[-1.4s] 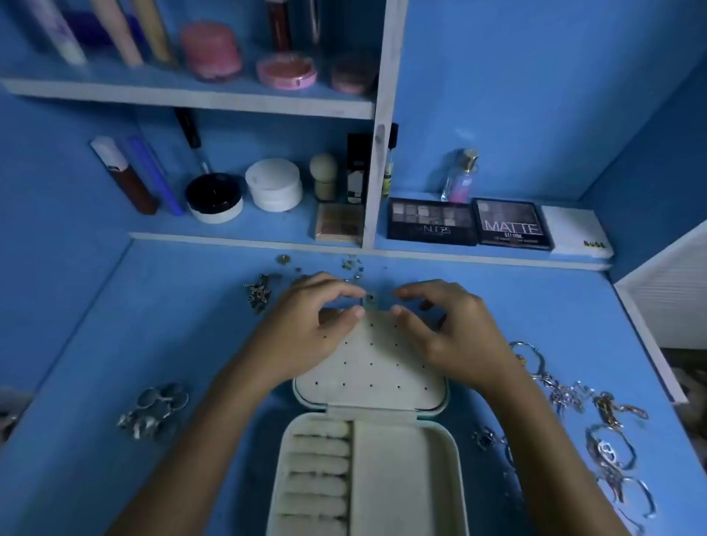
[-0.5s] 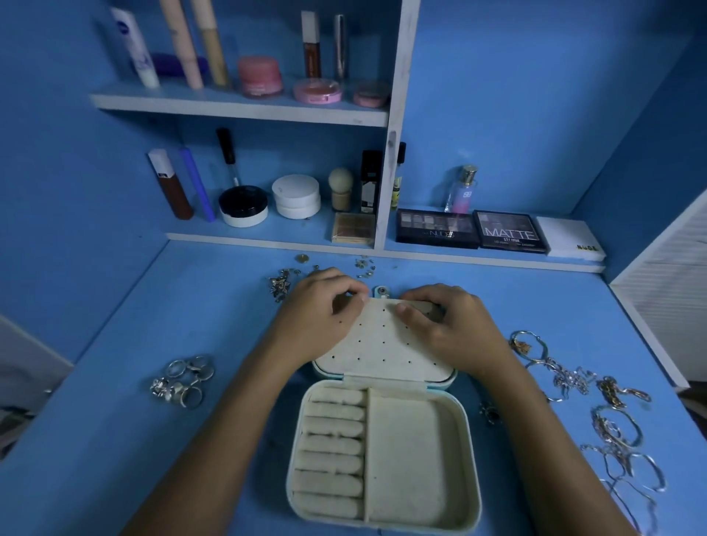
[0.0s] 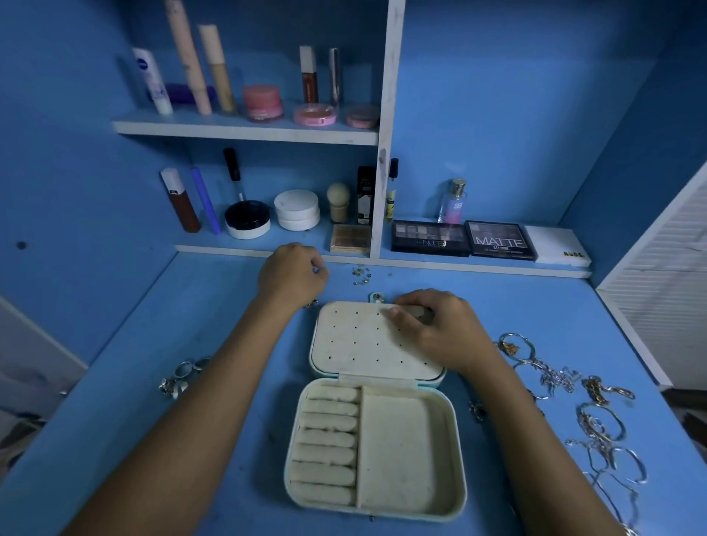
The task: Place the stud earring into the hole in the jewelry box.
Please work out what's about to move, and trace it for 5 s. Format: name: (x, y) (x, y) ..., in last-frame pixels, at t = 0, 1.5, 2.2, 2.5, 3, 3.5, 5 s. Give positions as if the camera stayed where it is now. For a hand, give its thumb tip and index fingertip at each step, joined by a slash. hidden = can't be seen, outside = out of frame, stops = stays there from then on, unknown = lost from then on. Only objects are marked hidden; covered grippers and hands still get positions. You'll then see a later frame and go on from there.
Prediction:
small round stud earring: hidden (330, 285) (334, 309) (339, 306) (336, 303) hidden hidden
left hand: (322, 269)/(324, 272) (325, 289)/(334, 283) (329, 313)/(333, 305) (335, 309)/(338, 300) (334, 307)/(335, 303) (333, 306)/(336, 294) (333, 307)/(336, 297)
right hand: (390, 309)/(392, 306) (391, 308)/(393, 304) (393, 306)/(394, 302) (393, 306)/(393, 301) (393, 305)/(391, 300) (392, 293)/(394, 306) (386, 278)/(385, 279)

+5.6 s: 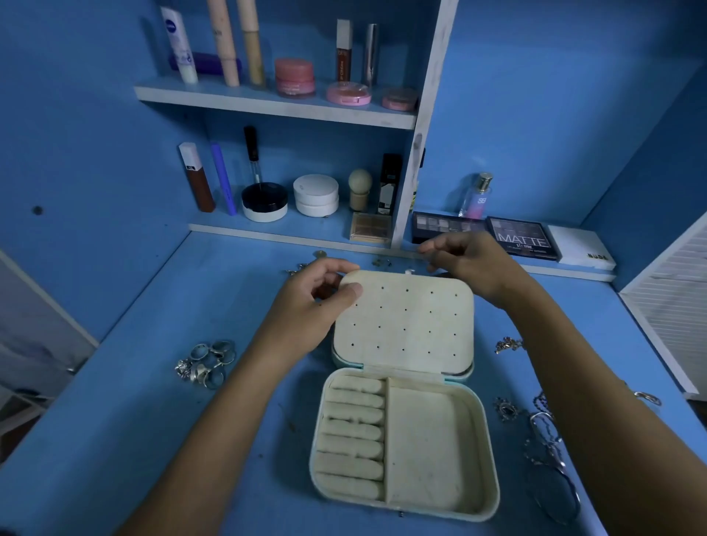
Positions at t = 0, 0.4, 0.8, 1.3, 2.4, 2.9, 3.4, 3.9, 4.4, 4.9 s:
perforated cream earring panel: (404, 323) (415, 335) (419, 385) (414, 395) (419, 409) (419, 409) (420, 407) (420, 409) (422, 385) (412, 328)
small round stud earring: hidden (356, 310) hidden hidden hidden hidden hidden hidden hidden (361, 294)
tiny earring back: (423, 253) (427, 265) (415, 291) (372, 350) (346, 386) (347, 385) (349, 379) (351, 374) (353, 368) hidden
left hand: (358, 285)/(360, 270) (359, 314)/(352, 299) (349, 386)/(342, 372) (344, 401)/(333, 385) (345, 404)/(337, 389) (344, 404)/(335, 388) (345, 404)/(336, 389) (345, 404)/(336, 390) (351, 384)/(341, 372) (361, 297)/(357, 278)
right hand: (430, 255)/(420, 255) (436, 266)/(425, 266) (425, 296)/(418, 294) (375, 352)/(375, 355) (347, 381)/(348, 390) (348, 381)/(347, 390) (343, 379)/(346, 390) (341, 387)/(345, 397) (390, 350)/(392, 352) (446, 300)/(446, 295)

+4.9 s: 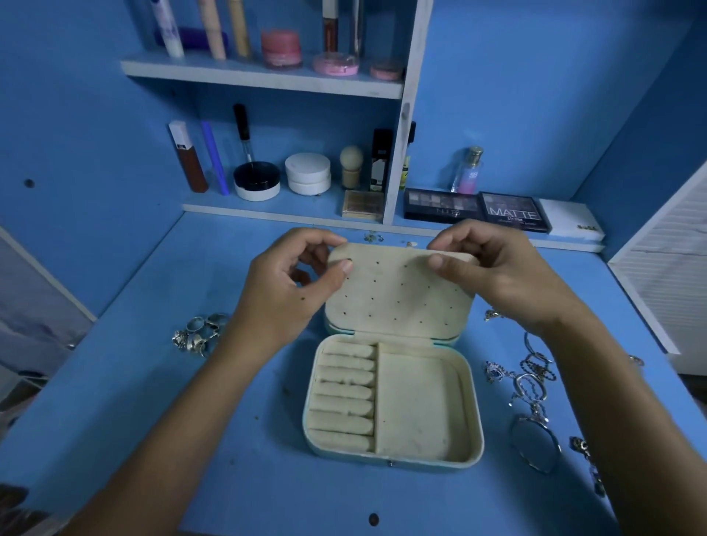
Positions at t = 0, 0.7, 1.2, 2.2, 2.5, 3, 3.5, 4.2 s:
perforated cream earring panel: (400, 292) (393, 300) stops
left hand: (349, 263)/(345, 244) (344, 271)/(344, 258) (323, 268)/(329, 259) (288, 259)/(299, 249) (292, 264)/(297, 250) (276, 254)/(283, 242) (322, 256)/(323, 251) (308, 246)/(310, 249)
right hand: (432, 263)/(432, 259) (409, 274)/(413, 263) stops

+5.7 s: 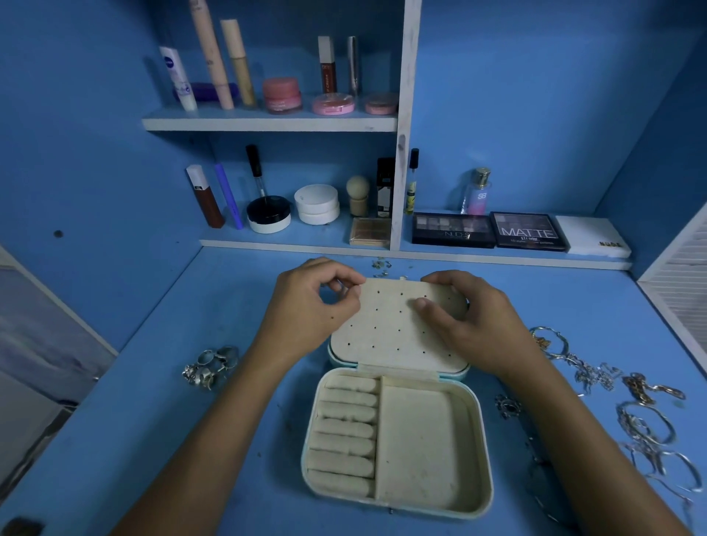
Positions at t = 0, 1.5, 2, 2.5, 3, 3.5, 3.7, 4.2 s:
small round stud earring: (361, 285) (378, 290) hidden hidden hidden hidden hidden (377, 296)
tiny earring back: hidden hidden hidden hidden hidden (395, 259) (398, 261) (409, 264)
left hand: (351, 292)/(358, 283) (380, 293)/(371, 273) (375, 294)/(367, 285) (375, 296)/(366, 287) (376, 295)/(367, 288) (375, 295)/(367, 285) (375, 295)/(367, 285) (372, 289)/(370, 288)
right hand: (418, 298)/(424, 280) (421, 298)/(426, 275) (424, 289)/(419, 294) (398, 266)/(389, 267) (392, 266)/(383, 270) (402, 265)/(400, 268) (408, 267)/(405, 269) (417, 267)/(410, 269)

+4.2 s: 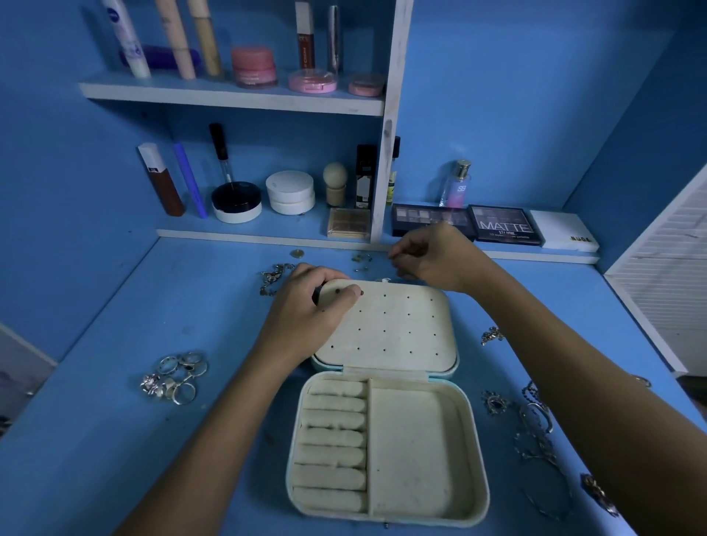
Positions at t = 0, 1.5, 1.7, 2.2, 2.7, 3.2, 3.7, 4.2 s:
perforated cream earring panel: (384, 326) (400, 395) (397, 404) (394, 404) (396, 412) stops
tiny earring back: (392, 259) (404, 317) (396, 337) (379, 367) (358, 391) (356, 397) hidden hidden
left hand: (356, 286)/(353, 284) (360, 399)/(343, 389) (358, 414)/(339, 400) (354, 417)/(338, 404) stops
right hand: (400, 261)/(393, 263) (409, 318)/(406, 321) (398, 340)/(400, 344) (387, 371)/(382, 374) (362, 388)/(361, 396) (359, 393)/(358, 402) (357, 393)/(356, 405) (354, 397)/(356, 410)

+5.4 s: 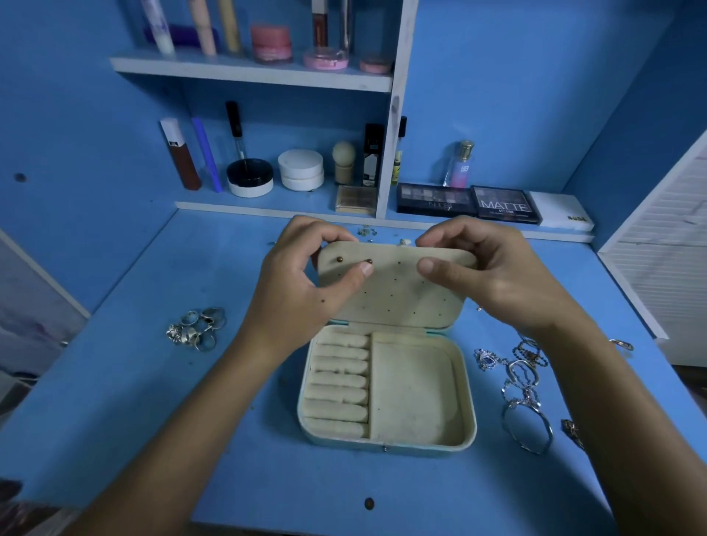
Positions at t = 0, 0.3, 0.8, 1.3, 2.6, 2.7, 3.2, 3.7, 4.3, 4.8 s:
perforated cream earring panel: (395, 285) (393, 278) (388, 287) stops
shiny metal stud earring: hidden hidden hidden hidden (301, 225) (306, 225) (372, 242) (388, 255) (393, 263) (390, 262)
left hand: (365, 265)/(353, 247) (366, 253)/(355, 233) (354, 264)/(342, 243) (353, 266)/(345, 255) (297, 227)/(299, 227) (302, 227)/(305, 227) (365, 245)/(373, 241) (383, 259)/(388, 250) (392, 262)/(398, 252) (396, 264)/(400, 246)
right hand: (426, 266)/(422, 252) (415, 258)/(420, 239) (406, 262)/(409, 248) (404, 266)/(407, 258) (406, 266)/(409, 257) (405, 266)/(409, 257) (407, 266)/(410, 253) stops

